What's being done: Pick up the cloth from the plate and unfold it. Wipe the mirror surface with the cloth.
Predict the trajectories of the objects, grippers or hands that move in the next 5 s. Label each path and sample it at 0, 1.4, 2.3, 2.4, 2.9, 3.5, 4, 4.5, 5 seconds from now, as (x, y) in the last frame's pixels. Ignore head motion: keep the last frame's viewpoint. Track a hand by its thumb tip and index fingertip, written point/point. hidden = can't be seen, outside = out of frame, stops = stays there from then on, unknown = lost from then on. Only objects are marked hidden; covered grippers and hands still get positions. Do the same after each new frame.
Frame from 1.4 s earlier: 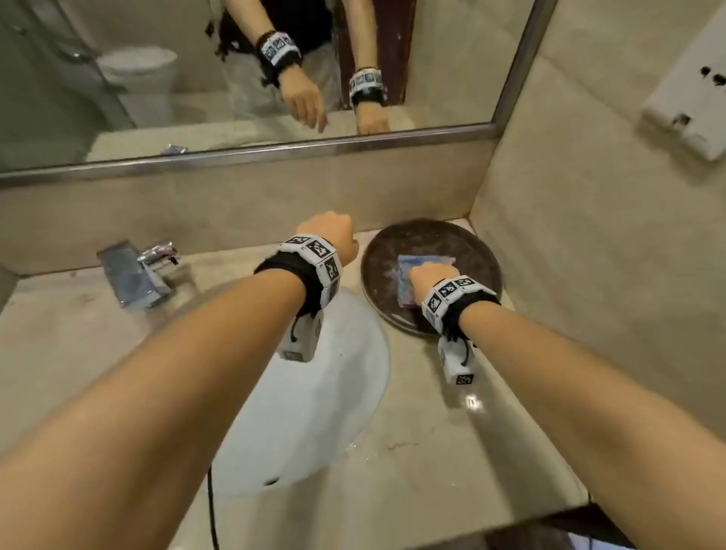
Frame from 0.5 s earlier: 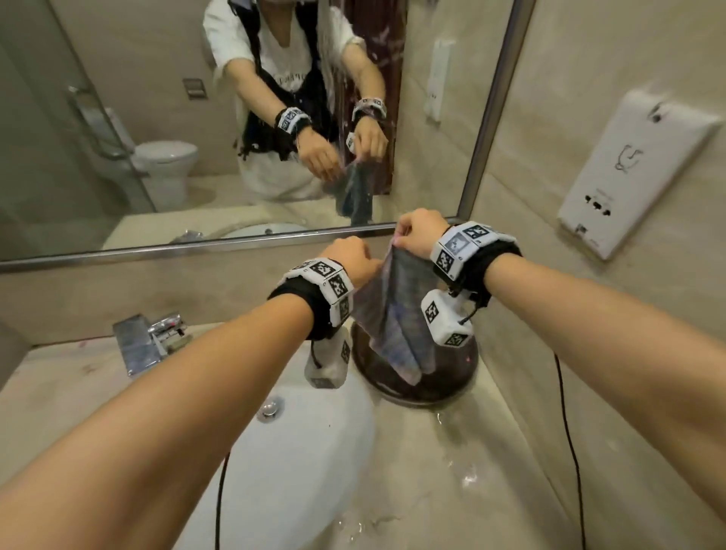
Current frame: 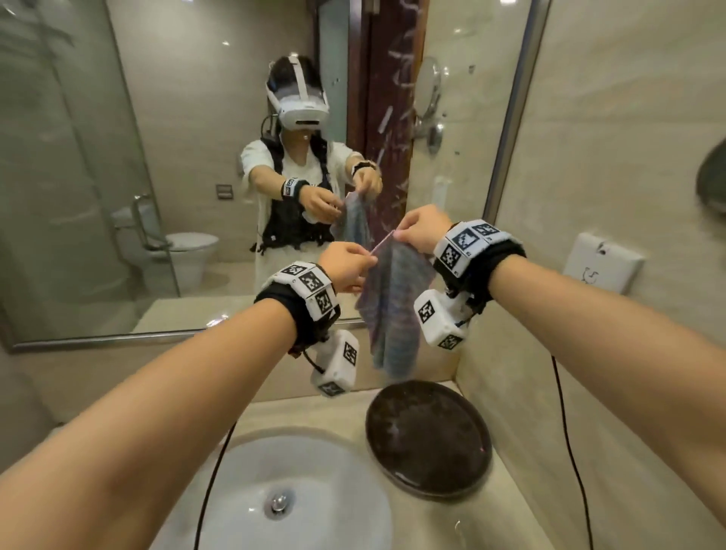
blue and pink cloth: (395, 301) (359, 295) (455, 52) (453, 49) outside (473, 56) (385, 71) (377, 58) (374, 88)
left hand: (375, 260)/(376, 263) (339, 210)/(338, 211) (353, 44)/(349, 3) (350, 48)/outside (346, 37)/outside (343, 66)/(339, 30) (320, 77)/(314, 32) (313, 98)/(311, 39) (323, 132)/(311, 95)
right hand: (392, 233)/(393, 235) (372, 220)/(364, 225) outside outside (378, 9)/outside (465, 29)/outside (389, 35)/outside (357, 85)/(358, 44) (350, 115)/(336, 78)

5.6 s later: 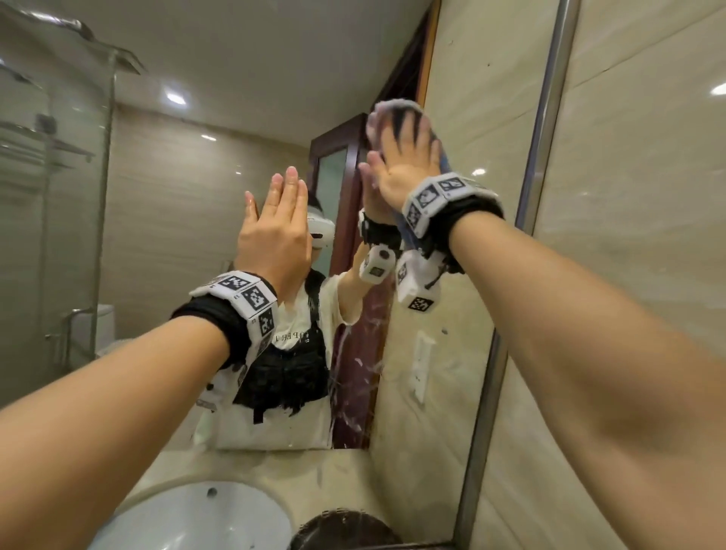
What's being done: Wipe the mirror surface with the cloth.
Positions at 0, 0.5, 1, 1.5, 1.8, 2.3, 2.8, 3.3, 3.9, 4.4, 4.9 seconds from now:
blue and pink cloth: (404, 142) (472, 210) (404, 173) (462, 267) (458, 315) (423, 239) (394, 335) (381, 321) (391, 298) (350, 395) (431, 410)
left hand: (304, 230)/(298, 185) (302, 232)/(298, 194) (298, 228)/(296, 191) (310, 270)/(300, 225) (296, 329)/(288, 284) (291, 323)/(286, 285) (284, 327)/(288, 287) (284, 330)/(290, 288) (300, 345)/(290, 292) stops
right hand: (370, 157)/(390, 113) (454, 190)/(481, 156) (377, 191)/(382, 142) (429, 260)/(458, 222) (422, 307)/(453, 274) (377, 258)/(399, 212) (365, 364)/(364, 315) (340, 350)/(355, 294) (355, 309)/(367, 263) (339, 427)/(328, 386) (415, 391)/(457, 371)

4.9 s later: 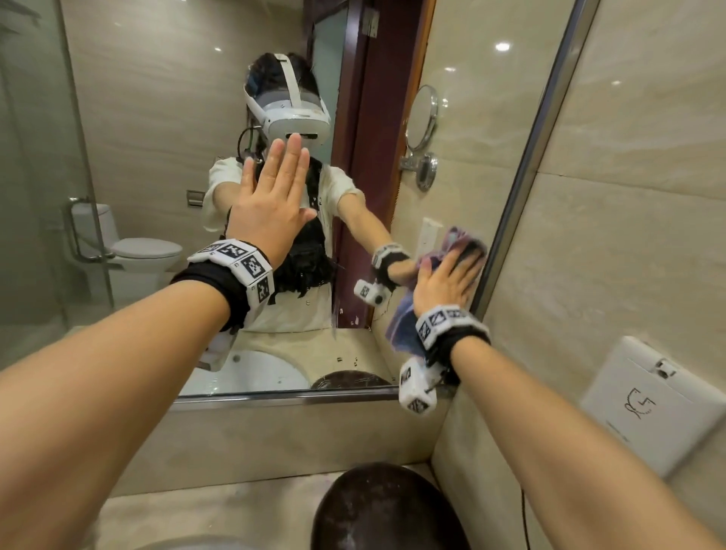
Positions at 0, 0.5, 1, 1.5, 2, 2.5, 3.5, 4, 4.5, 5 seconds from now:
blue and pink cloth: (437, 278) (451, 168) (323, 313) (355, 271) (381, 372) (366, 387) (358, 387) (189, 375) (91, 370) outside
left hand: (317, 207)/(301, 152) (314, 208)/(300, 149) (257, 282)/(238, 234) (280, 318)/(268, 272) (294, 362)/(290, 316) (348, 378)/(347, 335) (244, 416)/(250, 366) (30, 484)/(17, 430) outside outside
right hand: (423, 260)/(465, 242) (410, 166)/(442, 117) (334, 367)/(310, 329) (343, 301)/(331, 259) (393, 406)/(370, 372) (353, 414)/(348, 379) (333, 429)/(338, 382) (220, 427)/(179, 391) (120, 451)/(99, 390) (15, 436)/outside

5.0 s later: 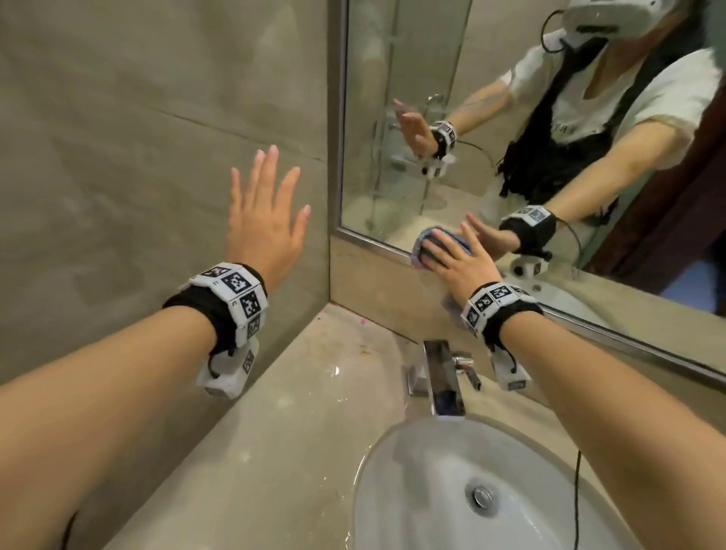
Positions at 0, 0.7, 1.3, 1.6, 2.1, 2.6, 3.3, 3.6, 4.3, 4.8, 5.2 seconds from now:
blue and pink cloth: (439, 249) outside outside outside outside outside outside outside outside outside (410, 28)
left hand: (303, 205)/(292, 169) outside outside outside outside outside outside outside outside outside outside
right hand: (446, 294)/(432, 260) outside outside outside outside outside outside outside outside outside (394, 75)/(377, 22)

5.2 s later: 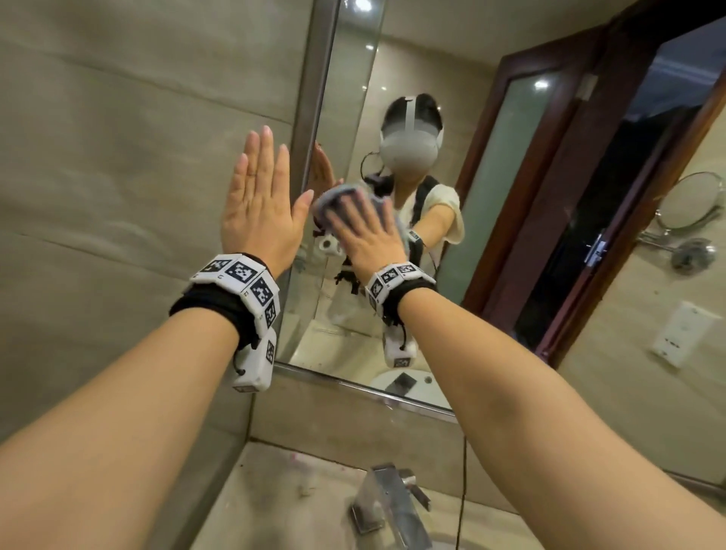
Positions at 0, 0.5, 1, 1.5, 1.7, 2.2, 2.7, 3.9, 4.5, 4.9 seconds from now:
blue and pink cloth: (357, 215) (438, 248) (331, 271) (400, 297) (396, 317) (324, 326) (344, 364) (400, 293) (397, 343) (467, 249)
left hand: (307, 187)/(276, 135) (297, 228)/(267, 180) (293, 263)/(268, 214) (283, 302)/(261, 258) (276, 319)/(254, 277) (273, 330)/(247, 289) (271, 332)/(250, 291) (334, 301)/(323, 265) (318, 331)/(308, 300) (325, 301)/(316, 268)
right hand: (345, 245)/(330, 207) (404, 248)/(428, 227) (309, 296)/(292, 261) (377, 313)/(383, 283) (368, 339)/(375, 310) (317, 350)/(286, 327) (335, 398)/(318, 374) (399, 306)/(385, 280) (398, 371)/(378, 337) (457, 246)/(459, 212)

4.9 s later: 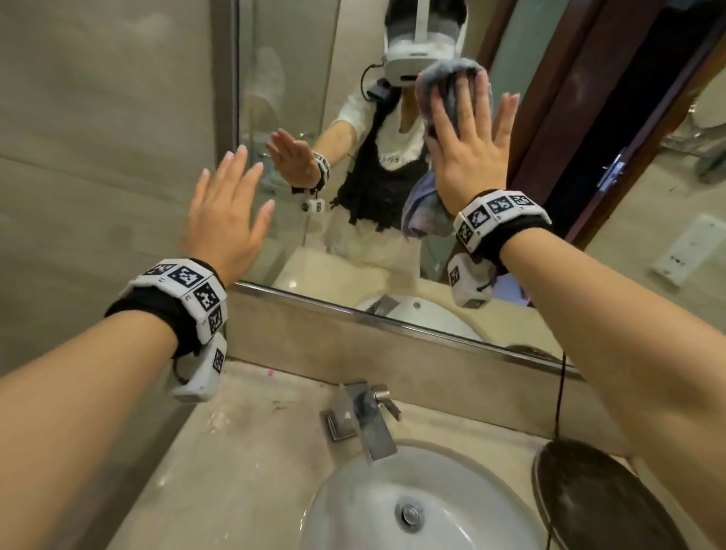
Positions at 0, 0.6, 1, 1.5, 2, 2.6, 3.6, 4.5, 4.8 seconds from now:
blue and pink cloth: (445, 136) (379, 233) (487, 58) (436, 220) outside outside (456, 312) (553, 298) (700, 239)
left hand: (268, 201)/(257, 163) (225, 233)/(211, 195) (299, 134)/(283, 90) (351, 86)/(334, 39) outside outside (406, 260)/(393, 234) (561, 270)/(547, 240) (587, 232)/(575, 199)
right hand: (432, 133)/(436, 86) (371, 238)/(350, 220) (478, 37)/outside (420, 251)/(430, 190) outside outside (457, 324)/(449, 297) (549, 328)/(523, 299) (669, 231)/(710, 197)

